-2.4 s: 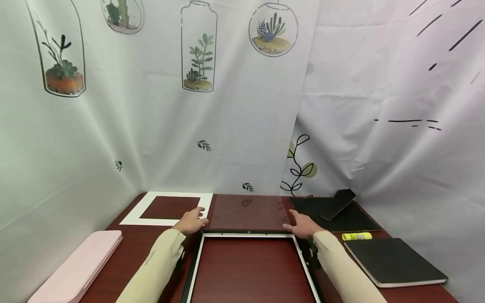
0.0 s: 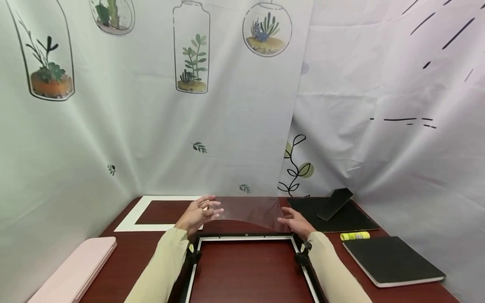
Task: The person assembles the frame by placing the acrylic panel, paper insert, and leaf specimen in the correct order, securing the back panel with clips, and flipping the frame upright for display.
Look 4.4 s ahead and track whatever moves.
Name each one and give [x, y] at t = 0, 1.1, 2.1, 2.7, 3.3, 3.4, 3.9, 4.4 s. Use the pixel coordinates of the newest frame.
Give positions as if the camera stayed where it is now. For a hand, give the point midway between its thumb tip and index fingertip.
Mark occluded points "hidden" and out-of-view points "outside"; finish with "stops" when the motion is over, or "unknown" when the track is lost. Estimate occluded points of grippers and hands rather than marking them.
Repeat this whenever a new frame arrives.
clear acrylic panel: [246, 211] [245, 226] [248, 251] [249, 260] [251, 268] stops
left hand: [210, 206] [197, 223] [196, 235] [194, 246] [194, 254] stops
right hand: [278, 216] [281, 221] [290, 231] [289, 237] [290, 243] stops

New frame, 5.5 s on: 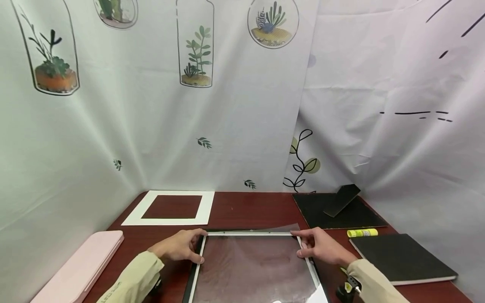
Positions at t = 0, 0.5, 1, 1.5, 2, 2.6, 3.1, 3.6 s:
right hand: [291, 246] [292, 238] [289, 250] [286, 252] [294, 258] [295, 254] stops

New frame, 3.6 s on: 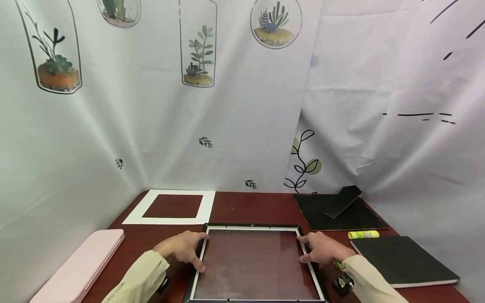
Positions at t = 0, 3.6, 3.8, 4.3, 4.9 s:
white paper mat: [172, 206] [208, 197] [214, 193] [236, 206] [250, 233]
left hand: [201, 257] [160, 211] [165, 203] [187, 209] [202, 223]
right hand: [296, 254] [240, 205] [250, 203] [272, 202] [285, 218]

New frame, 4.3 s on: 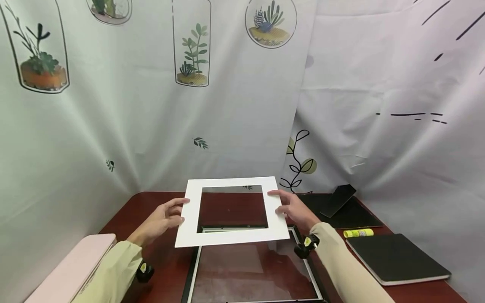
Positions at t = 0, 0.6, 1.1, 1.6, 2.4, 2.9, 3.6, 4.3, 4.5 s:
white paper mat: [232, 209] [247, 237] [257, 249] [255, 255] [251, 260] stops
left hand: [181, 213] [197, 227] [196, 246] [198, 249] stops
right hand: [269, 204] [283, 220] [291, 231] [289, 236] [281, 248] [280, 240] [282, 244] [280, 249] [284, 255]

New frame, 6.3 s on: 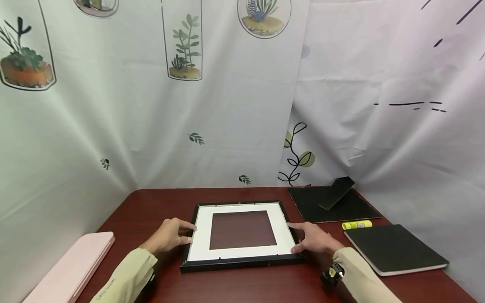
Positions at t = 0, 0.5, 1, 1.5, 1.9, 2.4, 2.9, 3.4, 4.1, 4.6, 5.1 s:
small oval green leaf: hidden hidden [313, 235] [308, 233] [305, 231] [290, 218] [270, 222] [254, 220] [248, 226] [242, 224] [235, 223]
right hand: [287, 242] [300, 233] [319, 243] [311, 240] [309, 240] [296, 221] [271, 222] [257, 221] [253, 228] [249, 224] [242, 224]

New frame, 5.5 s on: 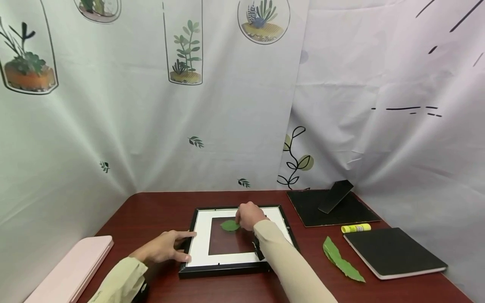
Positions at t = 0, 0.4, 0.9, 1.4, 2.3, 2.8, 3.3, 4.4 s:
long green leaf: [342, 262] [342, 262] [342, 262] [342, 262] [342, 262] [342, 262] [342, 263] [331, 258]
right hand: [235, 226] [231, 225] [229, 225] [236, 222] [273, 239] [307, 250] [327, 256] [317, 240]

